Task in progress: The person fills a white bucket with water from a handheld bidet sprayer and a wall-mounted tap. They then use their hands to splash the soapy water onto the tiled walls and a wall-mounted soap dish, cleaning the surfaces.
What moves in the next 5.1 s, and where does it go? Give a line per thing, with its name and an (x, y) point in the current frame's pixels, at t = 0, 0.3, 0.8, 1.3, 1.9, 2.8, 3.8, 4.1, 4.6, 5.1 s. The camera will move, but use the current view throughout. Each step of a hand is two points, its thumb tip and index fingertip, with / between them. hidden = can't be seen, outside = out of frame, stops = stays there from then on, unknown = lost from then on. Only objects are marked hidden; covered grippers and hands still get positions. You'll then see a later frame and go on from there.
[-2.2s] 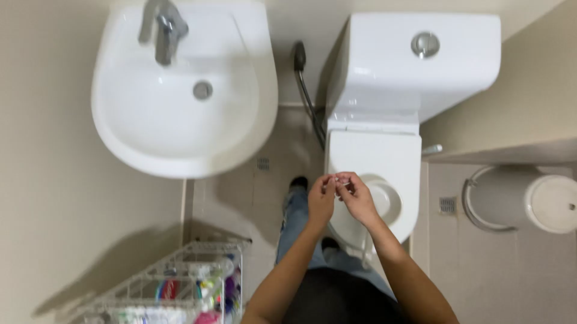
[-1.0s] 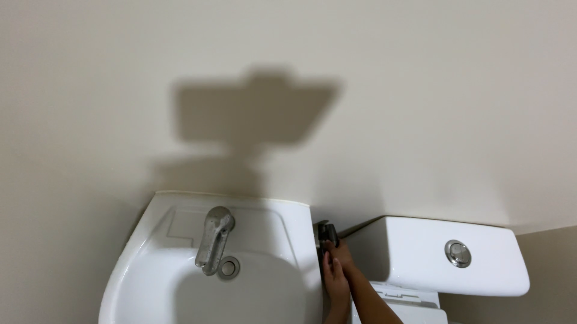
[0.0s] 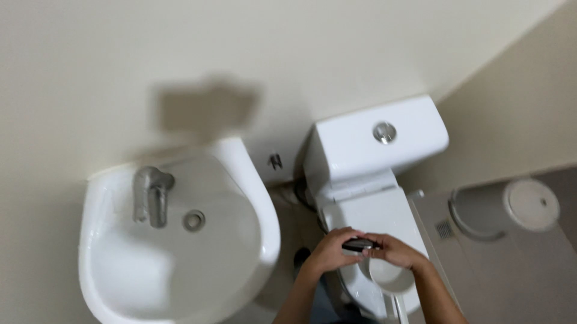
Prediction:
dark handheld bidet sprayer: (359, 245) (385, 282) (373, 259) (353, 246) (353, 243) (349, 236) (340, 234) (337, 230) (338, 229) (345, 235)
left hand: (360, 260)/(364, 237) (376, 295)/(374, 276) (368, 267)/(363, 254) (350, 255)/(345, 247) (351, 249)/(344, 246) (352, 246)/(344, 241) (342, 245)/(338, 242) (341, 242)/(337, 238) (343, 240)/(338, 236) (348, 245)/(344, 242)
right hand: (367, 253)/(357, 244) (387, 290)/(379, 280) (387, 266)/(381, 262) (367, 257)/(365, 249) (369, 257)/(369, 249) (358, 254)/(361, 244) (355, 256)/(358, 246) (354, 257)/(357, 247) (356, 259)/(359, 249) (357, 260)/(361, 250)

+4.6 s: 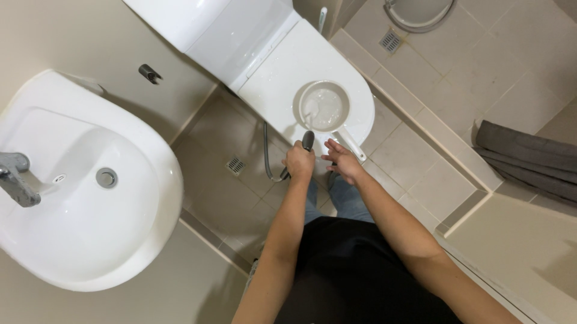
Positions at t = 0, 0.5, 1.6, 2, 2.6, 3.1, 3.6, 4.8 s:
dark handheld bidet sprayer: (307, 141) (313, 140) (309, 138) (310, 137) (309, 138) (311, 135) (317, 133) (317, 137)
left hand: (309, 150)/(305, 150) (313, 149)/(309, 150) (308, 148)/(306, 149) (311, 147)/(307, 148) (310, 148)/(307, 149) (312, 145)/(309, 146) (318, 142)/(314, 143) (318, 146)/(315, 147)
right hand: (330, 150)/(332, 138) (331, 151)/(334, 137) (334, 150)/(338, 135) (332, 150)/(335, 134) (332, 147)/(336, 133) (331, 144)/(336, 129) (334, 143)/(339, 128) (333, 139)/(334, 124)

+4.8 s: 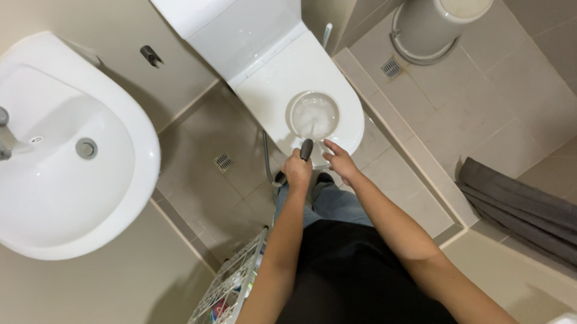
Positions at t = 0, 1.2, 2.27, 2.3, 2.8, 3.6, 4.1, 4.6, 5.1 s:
dark handheld bidet sprayer: (306, 149) (296, 154) (176, 189) (173, 189) (147, 168) (169, 80) stops
small white bucket with handle (water dipper): (315, 116) (315, 116) (315, 116) (315, 116) (315, 116) (315, 116) (315, 116) (312, 163) (321, 151)
left hand: (305, 158)/(303, 159) (302, 161)/(297, 160) (221, 195)/(204, 188) (220, 195)/(203, 188) (210, 187)/(200, 183) (252, 185)/(245, 181) (313, 205)/(311, 205) (342, 192)/(333, 193) (325, 188)/(323, 192)
right hand: (323, 154)/(325, 140) (317, 161)/(317, 143) (203, 179)/(219, 181) (199, 178)/(215, 180) (168, 162)/(189, 158) (272, 189)/(274, 188) (325, 178)/(322, 171) (339, 176)/(338, 162) (362, 169)/(359, 156)

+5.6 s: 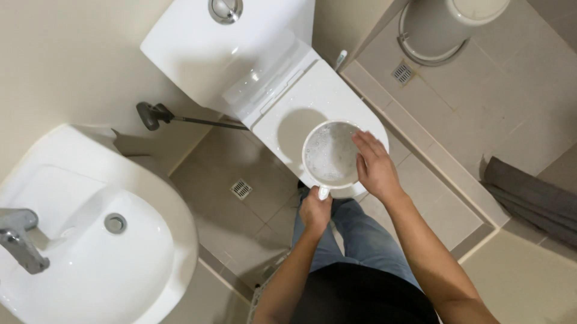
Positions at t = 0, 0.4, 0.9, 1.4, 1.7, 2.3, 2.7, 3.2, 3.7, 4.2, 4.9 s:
small white bucket with handle (water dipper): (334, 155) (333, 177) (416, 172) outside outside outside outside outside outside outside outside
left hand: (327, 194)/(322, 195) (311, 202)/(305, 199) (342, 197)/(334, 193) (424, 179)/(409, 172) (451, 160)/(438, 150) (499, 44)/(490, 31) outside outside outside outside outside
right hand: (359, 156)/(353, 137) (319, 188)/(317, 173) (357, 184)/(353, 160) (453, 173)/(442, 146) (495, 139)/(487, 112) (549, 29)/outside outside outside outside outside outside

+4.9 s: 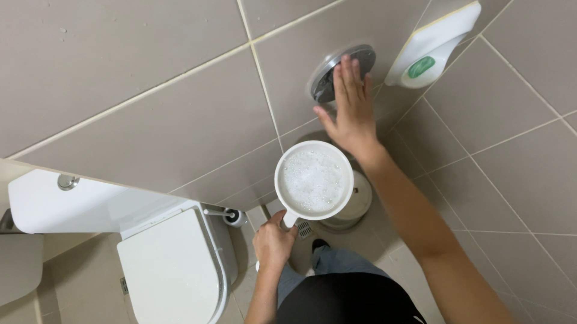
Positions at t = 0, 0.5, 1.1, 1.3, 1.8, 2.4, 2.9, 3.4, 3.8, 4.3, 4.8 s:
small white bucket with handle (water dipper): (314, 180) (322, 177) (322, 176) (321, 174) (322, 171) (322, 172) (321, 172) (319, 172) (317, 172) (321, 173) (323, 171)
left hand: (292, 230)/(284, 214) (299, 228)/(290, 210) (298, 226)/(291, 209) (300, 224)/(292, 208) stops
right hand: (314, 106)/(337, 68) (345, 95)/(363, 71) (338, 100)/(358, 68) (341, 103)/(361, 80) (316, 165)/(311, 154) (331, 134)/(327, 111) (354, 124)/(360, 101) (348, 120)/(343, 112) (349, 102)/(360, 79) (353, 115)/(360, 101) (304, 207)/(301, 176)

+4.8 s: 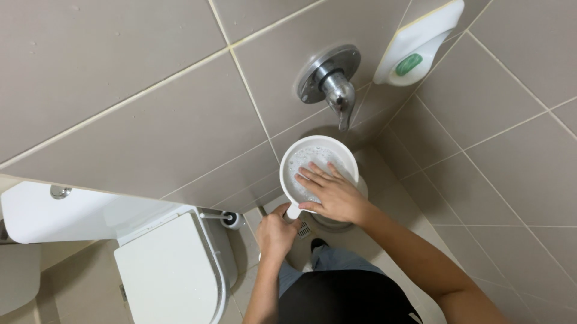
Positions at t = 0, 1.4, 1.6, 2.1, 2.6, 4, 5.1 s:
small white bucket with handle (water dipper): (319, 174) (317, 178) (315, 177) (316, 177) (308, 180) (315, 175) (315, 173)
right hand: (300, 210)/(298, 178) (331, 86)/(361, 62) (357, 77)/(340, 82) (297, 119)/(320, 81) (300, 122)/(333, 102) (335, 126)/(343, 96) (348, 117)/(360, 87)

